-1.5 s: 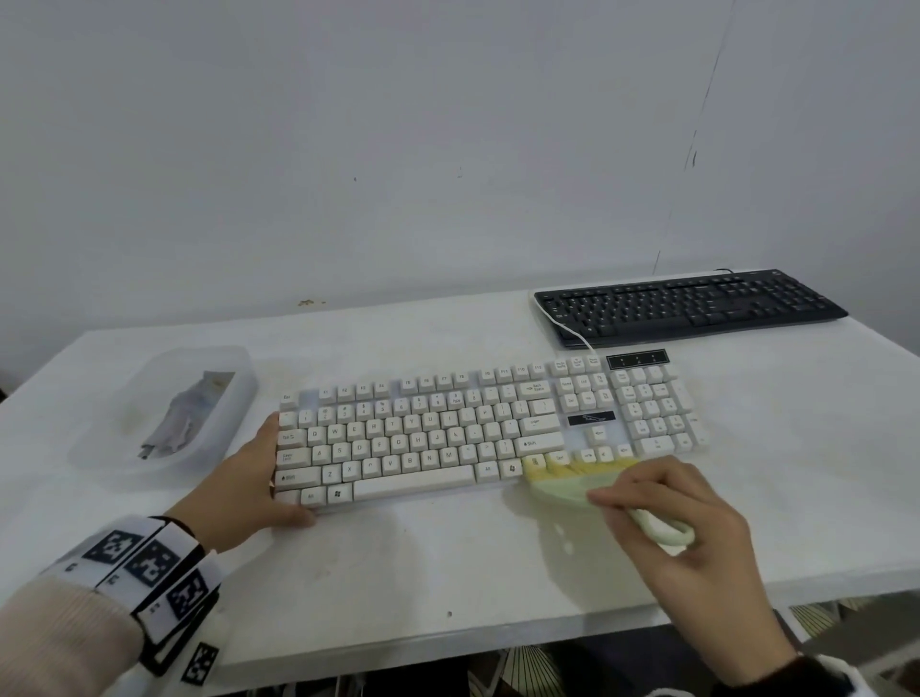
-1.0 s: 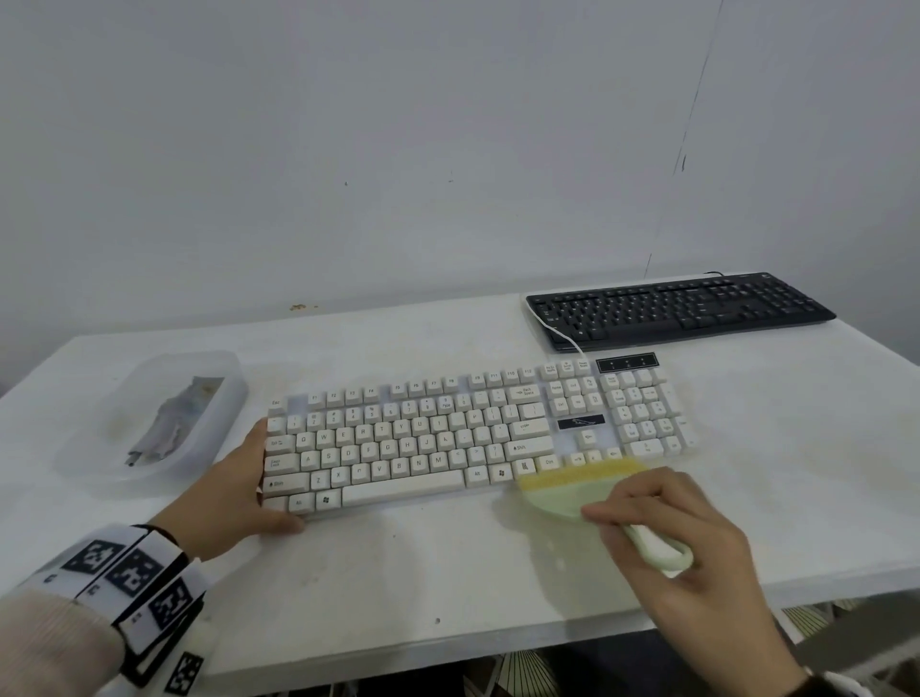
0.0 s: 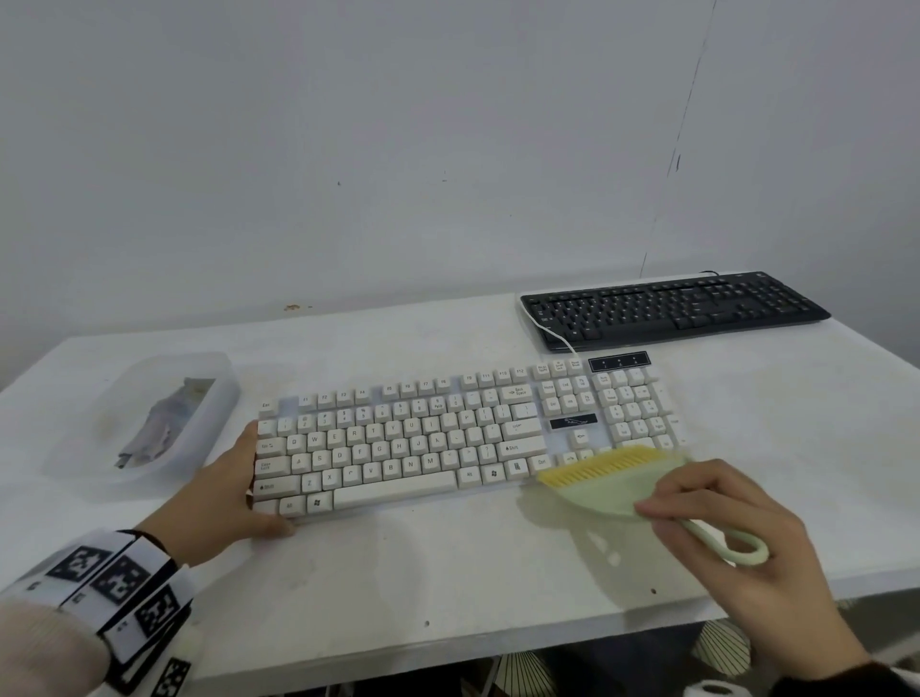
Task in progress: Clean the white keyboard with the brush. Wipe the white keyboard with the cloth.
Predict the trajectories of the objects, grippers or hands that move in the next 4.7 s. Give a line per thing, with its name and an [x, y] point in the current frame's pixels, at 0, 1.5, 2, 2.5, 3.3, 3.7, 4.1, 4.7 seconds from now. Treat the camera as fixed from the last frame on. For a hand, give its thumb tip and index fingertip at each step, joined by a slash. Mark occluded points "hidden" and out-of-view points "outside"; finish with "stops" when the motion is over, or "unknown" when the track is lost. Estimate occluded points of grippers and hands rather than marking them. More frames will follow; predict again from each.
green hand brush with yellow bristles: [621, 484] [745, 467] [675, 438] [624, 429] [647, 452] [572, 428] [244, 355] [34, 340]
left hand: [297, 532]/[298, 426] [299, 529]/[302, 424] [288, 532]/[296, 429] [287, 532]/[291, 439] [304, 519]/[287, 454] [309, 508]/[282, 440] [140, 500]/[222, 398] [24, 474]/[108, 385]
right hand: [650, 527]/[636, 524] [768, 499]/[752, 492] [713, 492]/[696, 458] [678, 476]/[651, 436] [686, 471]/[678, 444] [629, 427]/[603, 399] [272, 350]/[263, 328] [99, 384]/[83, 373]

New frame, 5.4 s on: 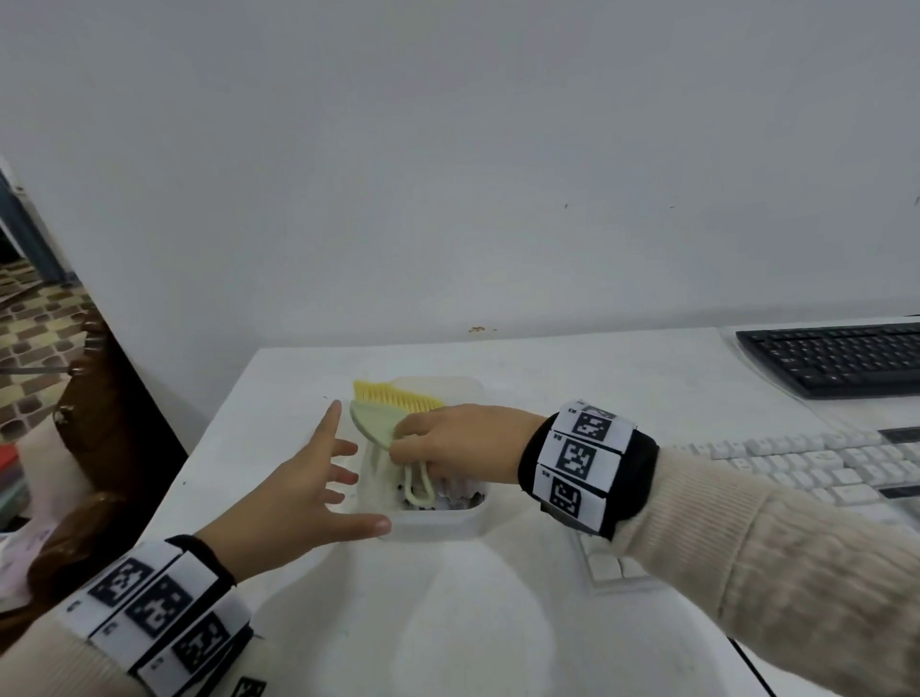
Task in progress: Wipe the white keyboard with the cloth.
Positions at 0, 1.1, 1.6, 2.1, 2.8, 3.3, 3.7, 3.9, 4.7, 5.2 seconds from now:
green hand brush with yellow bristles: [391, 418] [414, 428] [411, 408] [408, 430] [397, 427] stops
grey cloth: [448, 490] [448, 480] [466, 437] [513, 374] [679, 487] [629, 444] [659, 448] [661, 445] [580, 437] [646, 426]
white keyboard: [783, 481] [783, 481] [783, 481] [783, 481] [783, 481] [783, 481] [787, 499] [793, 500] [793, 489] [787, 490]
left hand: [392, 532]/[340, 390] [412, 518]/[378, 400] [410, 500]/[368, 395] [418, 501]/[378, 402] [579, 491]/[543, 386] [737, 576]/[584, 451] [643, 591]/[552, 483] [656, 604]/[563, 511] [637, 591]/[579, 462] [648, 590]/[561, 442]
right hand: [427, 462]/[395, 454] [466, 448]/[480, 435] [469, 387]/[471, 373] [520, 333]/[518, 306] [647, 433]/[654, 418] [656, 459]/[638, 436] [675, 459]/[699, 468] [670, 447]/[706, 456] [584, 417]/[605, 429] [645, 423]/[668, 424]

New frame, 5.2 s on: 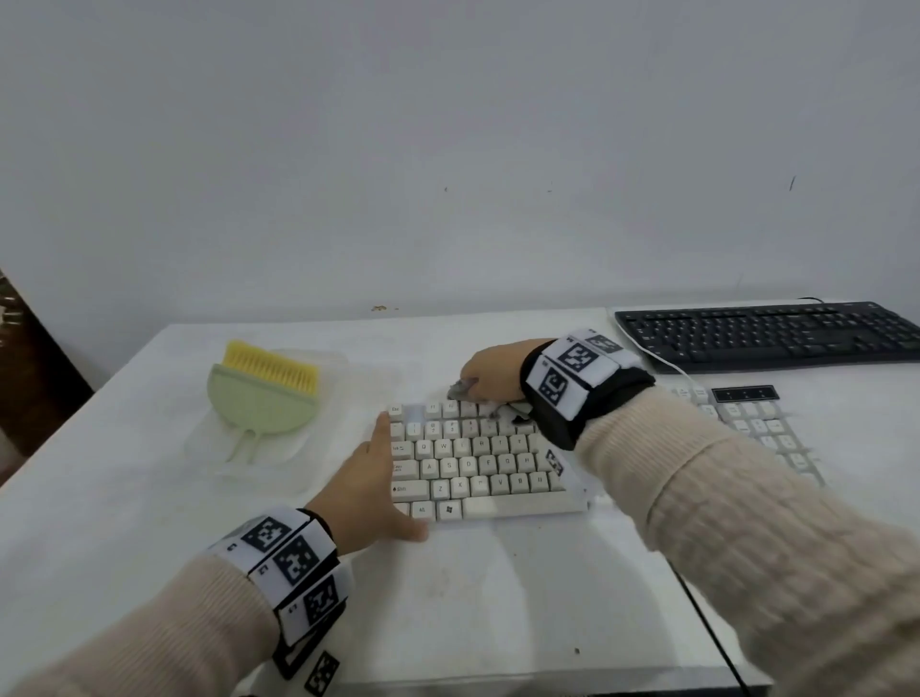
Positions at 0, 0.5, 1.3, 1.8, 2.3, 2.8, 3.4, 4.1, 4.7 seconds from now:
grey cloth: [467, 392] [619, 386] [407, 398] [574, 386] [736, 349] [778, 393] [843, 452] [834, 429] [887, 496]
white keyboard: [597, 453] [584, 455] [595, 452] [586, 454] [582, 453] [583, 451] [578, 452] [581, 450] [587, 453]
right hand: [471, 391]/[476, 390] [625, 382]/[636, 390] [418, 392]/[434, 406] [579, 383]/[585, 391] [739, 337]/[720, 356] [779, 370]/[760, 386] [800, 405]/[812, 434] [807, 385]/[812, 408] [832, 468]/[866, 482]

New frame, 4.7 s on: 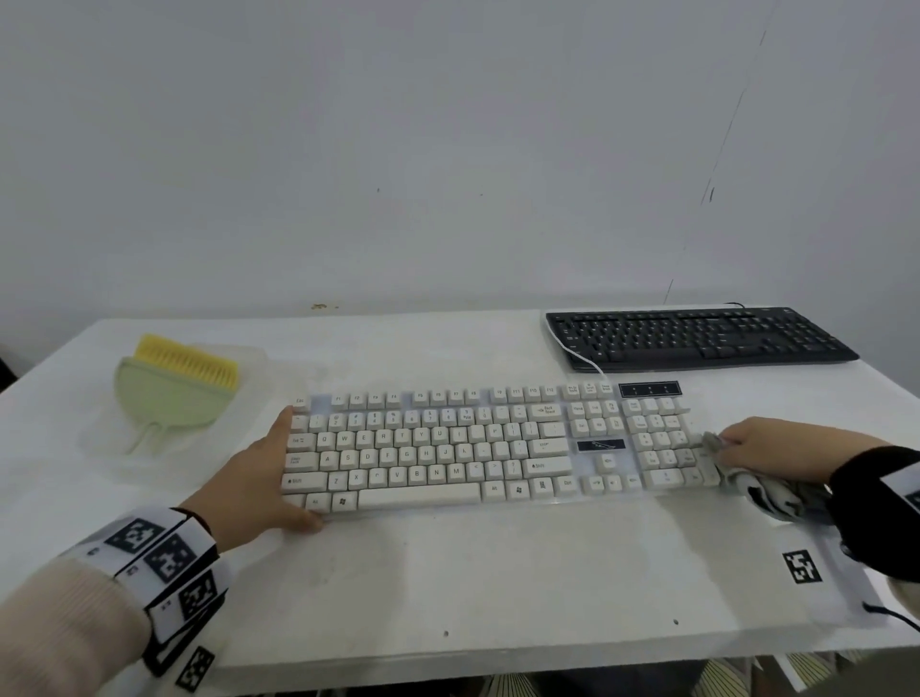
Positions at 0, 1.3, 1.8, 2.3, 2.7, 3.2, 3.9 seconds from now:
grey cloth: [755, 484] [316, 397] [328, 414] [408, 403] [346, 395] [370, 410] [419, 395]
left hand: [323, 525]/[310, 406] [342, 516]/[317, 431] [339, 516]/[321, 441] [340, 519]/[322, 434] [340, 517]/[321, 436] [355, 510]/[324, 433] [362, 508]/[313, 399]
right hand: [713, 459]/[737, 472] [321, 392]/[335, 401] [357, 407]/[360, 415] [419, 399]/[439, 412] [347, 392]/[367, 407] [396, 408]/[392, 415] [427, 394]/[439, 408]

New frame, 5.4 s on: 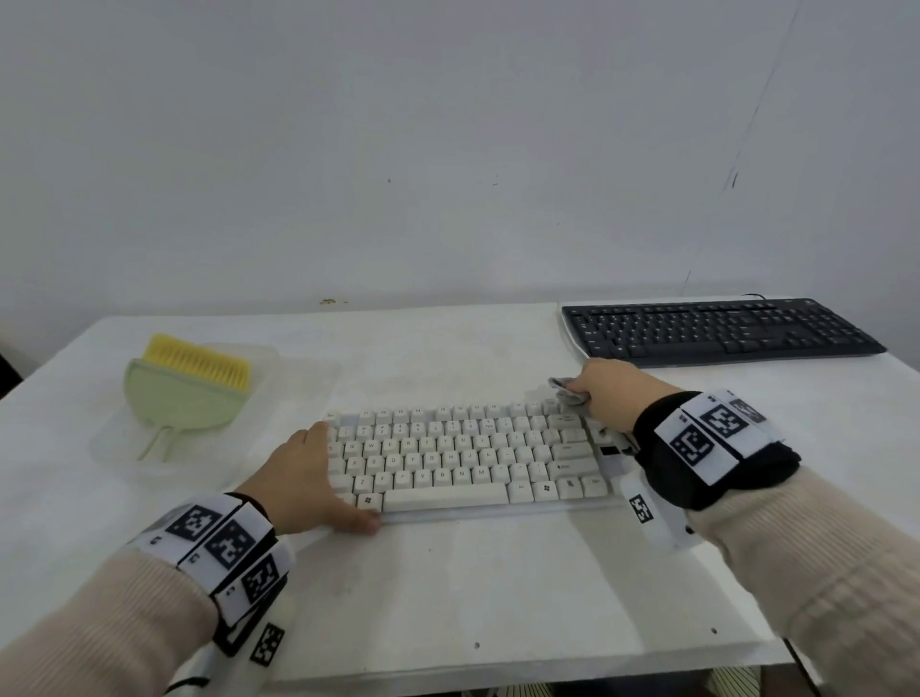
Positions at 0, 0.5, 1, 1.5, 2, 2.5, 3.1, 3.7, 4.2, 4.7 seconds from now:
grey cloth: [571, 395] [547, 405] [572, 400] [608, 390] [610, 395] [654, 402] [628, 396] [627, 399] [690, 389] [328, 422]
left hand: [385, 530]/[351, 433] [380, 531]/[349, 433] [382, 527]/[350, 431] [383, 531]/[349, 435] [383, 538]/[342, 435] [384, 533]/[343, 434] [384, 528]/[336, 429] [383, 530]/[338, 431] [387, 532]/[345, 428] [372, 523]/[342, 465]
right hand: [579, 403]/[571, 397] [583, 401]/[552, 402] [596, 402]/[572, 393] [639, 394]/[616, 392] [644, 394]/[620, 392] [705, 400]/[644, 391] [655, 395]/[622, 383] [656, 402]/[633, 395] [686, 382]/[696, 398] [356, 416]/[347, 420]

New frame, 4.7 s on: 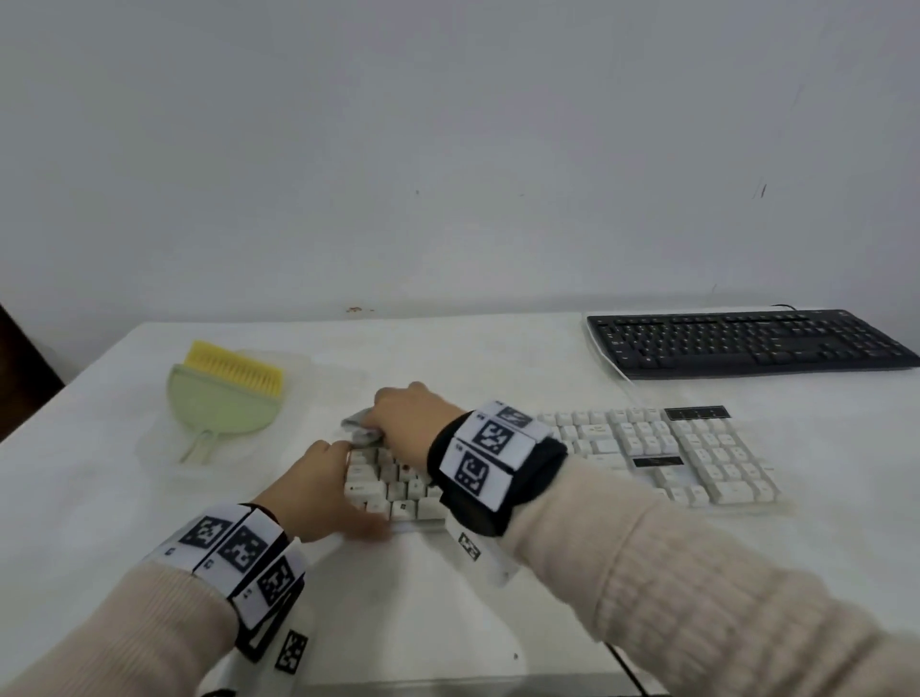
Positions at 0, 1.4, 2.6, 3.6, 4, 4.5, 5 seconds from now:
grey cloth: [361, 428] [402, 441] [481, 438] [595, 430] [479, 414] [562, 433] [490, 423]
left hand: [406, 530]/[374, 472] [390, 536]/[361, 469] [390, 534]/[360, 460] stops
right hand: [389, 423]/[378, 427] [440, 438]/[418, 442] [516, 435]/[496, 438] [623, 426]/[602, 431] [499, 422]/[490, 426] [604, 432]/[569, 435] [516, 432]/[495, 431]

